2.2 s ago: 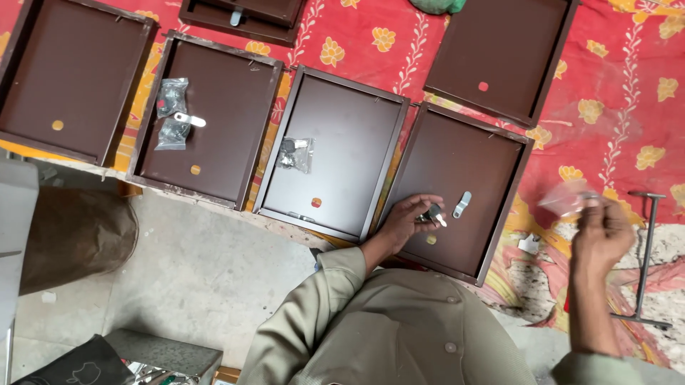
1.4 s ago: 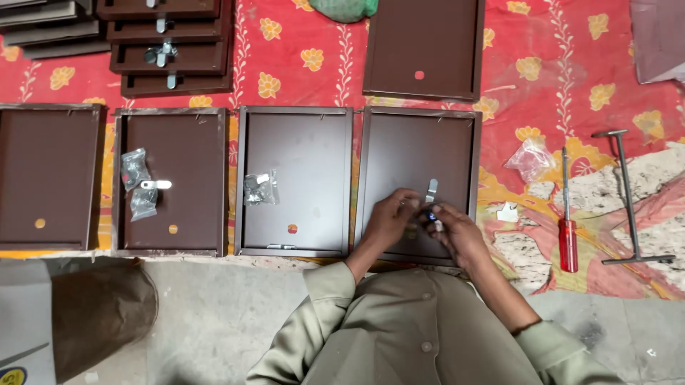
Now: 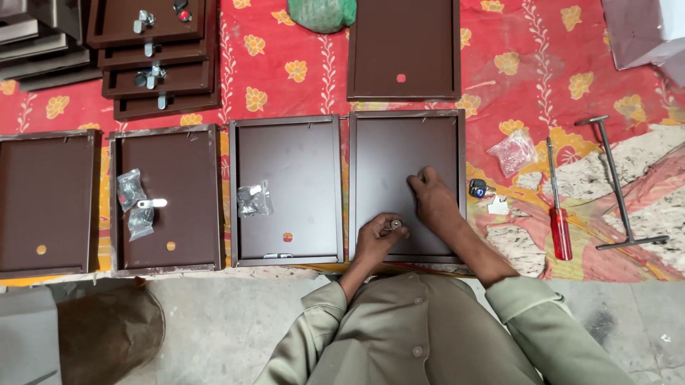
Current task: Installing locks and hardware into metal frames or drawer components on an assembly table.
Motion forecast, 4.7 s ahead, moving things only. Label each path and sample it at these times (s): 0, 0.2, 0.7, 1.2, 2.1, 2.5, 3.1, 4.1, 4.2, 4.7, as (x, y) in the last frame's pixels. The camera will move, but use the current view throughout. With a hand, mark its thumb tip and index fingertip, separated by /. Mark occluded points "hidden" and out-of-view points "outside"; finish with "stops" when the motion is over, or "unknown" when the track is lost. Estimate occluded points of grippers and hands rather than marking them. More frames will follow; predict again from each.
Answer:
silver lock cylinder: (393, 226) (388, 224) (392, 225) (393, 225) (412, 219) stops
flat silver cam latch: hidden (416, 206) (451, 196) (519, 164) (515, 169) stops
left hand: (402, 229)/(400, 219) (399, 225)/(398, 217) (400, 225)/(398, 217) (400, 231)/(399, 214) (408, 224)/(414, 211) (407, 224)/(409, 214) (406, 218)/(405, 218) (391, 205)/(403, 215) (389, 205)/(403, 226) (394, 206)/(403, 219)
right hand: (418, 195)/(412, 179) (423, 201)/(419, 191) (452, 198)/(451, 195) (514, 173)/(526, 153) (424, 220)/(418, 215) (417, 225)/(415, 214) (413, 230)/(409, 214) (415, 229)/(416, 216) stops

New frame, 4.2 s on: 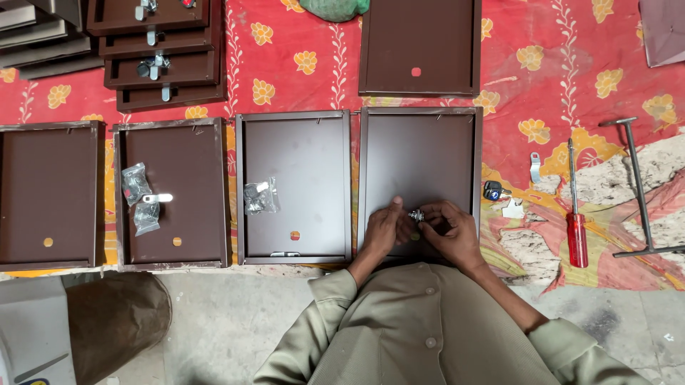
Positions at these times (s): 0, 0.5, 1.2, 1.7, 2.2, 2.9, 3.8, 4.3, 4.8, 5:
left hand: (397, 198)/(410, 218) (402, 199)/(410, 212) (415, 214)/(415, 224) (414, 209)/(415, 222) (419, 218)/(418, 212) (415, 214)/(418, 220) (405, 210)/(414, 213) (418, 219)/(421, 217) stops

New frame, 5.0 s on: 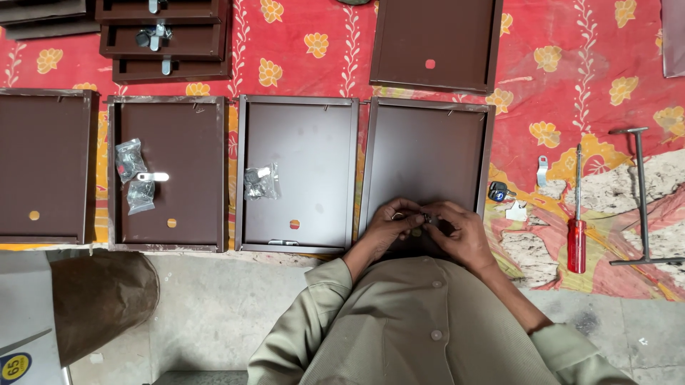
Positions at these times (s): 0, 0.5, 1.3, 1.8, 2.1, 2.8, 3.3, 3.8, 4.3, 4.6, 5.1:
brown metal door panel: (427, 174) (427, 174) (427, 174) (436, 176) (508, 165) (447, 110) (447, 108) stops
silver lock cylinder: (427, 218) (457, 212) (491, 235) (538, 247) (681, 287) (456, 120) (444, 108) (446, 108) (450, 113) (449, 116) (446, 110)
silver lock nut: hidden (357, 202) (332, 187) (320, 180) stops
left hand: (423, 217)/(421, 211) (372, 196)/(372, 180) (353, 205)/(348, 186) (409, 256)/(413, 247) (451, 194)/(461, 163) (426, 109)/(455, 76) (425, 107)/(449, 77) (429, 116)/(448, 73) (431, 113)/(449, 86) (429, 112)/(445, 92) (426, 114)/(443, 69)
right hand: (430, 227)/(425, 208) (460, 223)/(462, 208) (496, 246)/(501, 229) (540, 261)/(553, 245) (679, 297)/outside (451, 134)/(468, 119) (449, 114)/(458, 111) (444, 112)/(459, 101) (439, 119)/(464, 105) (440, 119)/(464, 105) (438, 122)/(459, 107)

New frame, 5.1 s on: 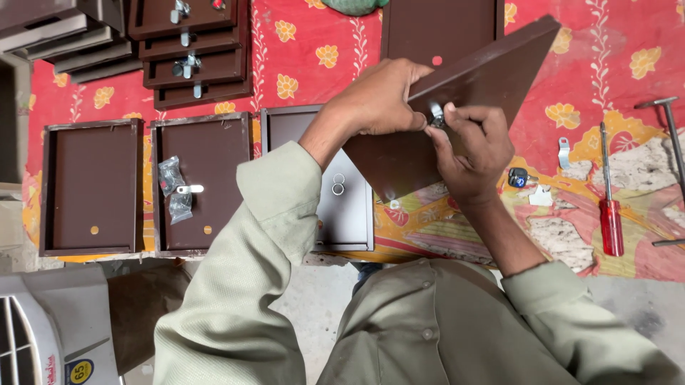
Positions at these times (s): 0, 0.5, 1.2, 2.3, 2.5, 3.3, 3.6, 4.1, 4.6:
brown metal door panel: (449, 115) (452, 116) (445, 121) (447, 140) (487, 143) (476, 197) (474, 202) (469, 204) (469, 204)
silver lock cylinder: (438, 119) (440, 109) (435, 125) (436, 137) (460, 172) (494, 239) (489, 245) (476, 243) (473, 243)
silver lock nut: (337, 189) (337, 189) (337, 189) (337, 189) (337, 189) (337, 189) (341, 187) (455, 240) (464, 234)
silver ring washer: (338, 179) (338, 179) (338, 179) (338, 179) (338, 179) (338, 179) (344, 184) (468, 242) (472, 239)
left hand: (420, 123)/(434, 82) (433, 125)/(427, 64) (409, 140)/(436, 72) (435, 146)/(407, 101) (458, 178)/(437, 153) (347, 195)/(329, 187) (344, 191)/(337, 184) (475, 237)/(471, 232) (482, 231)/(482, 224)
right hand: (433, 130)/(448, 115) (438, 131)/(451, 103) (530, 97)/(578, 61) (513, 238)/(520, 216) (518, 184)/(457, 208) (516, 255)/(507, 241) (507, 258)/(504, 244) (496, 259)/(496, 249) (490, 258)/(490, 248)

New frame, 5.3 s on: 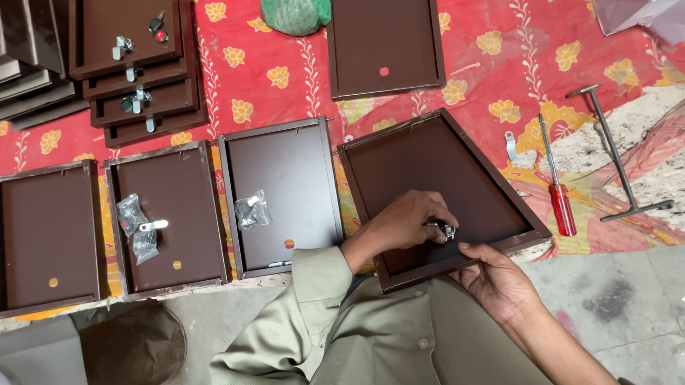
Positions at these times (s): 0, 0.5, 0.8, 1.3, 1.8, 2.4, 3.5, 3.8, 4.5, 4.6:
left hand: (442, 242)/(455, 225) (442, 236)/(450, 226) (440, 235)/(453, 232) (443, 210)/(457, 205) (441, 232)/(448, 224) (445, 239)/(457, 223) (438, 240)/(458, 231) (449, 239)/(455, 226) (447, 243)/(452, 226) (449, 242)/(448, 225)

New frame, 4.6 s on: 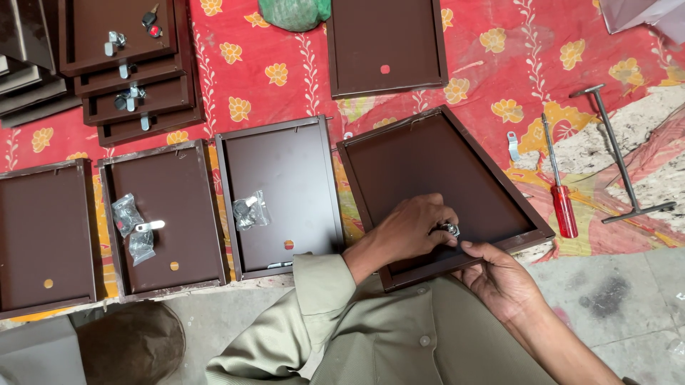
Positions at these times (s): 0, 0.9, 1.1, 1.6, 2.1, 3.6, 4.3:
left hand: (453, 242)/(452, 225) (459, 246)/(446, 225) (452, 241)/(446, 226) (460, 240)/(445, 222) (438, 237)/(464, 230) (447, 245)/(454, 221) (460, 244)/(436, 225)
right hand: (467, 245)/(464, 234) (480, 231)/(468, 232) (477, 231)/(465, 231) (481, 231)/(470, 233) (478, 230)/(463, 231) stops

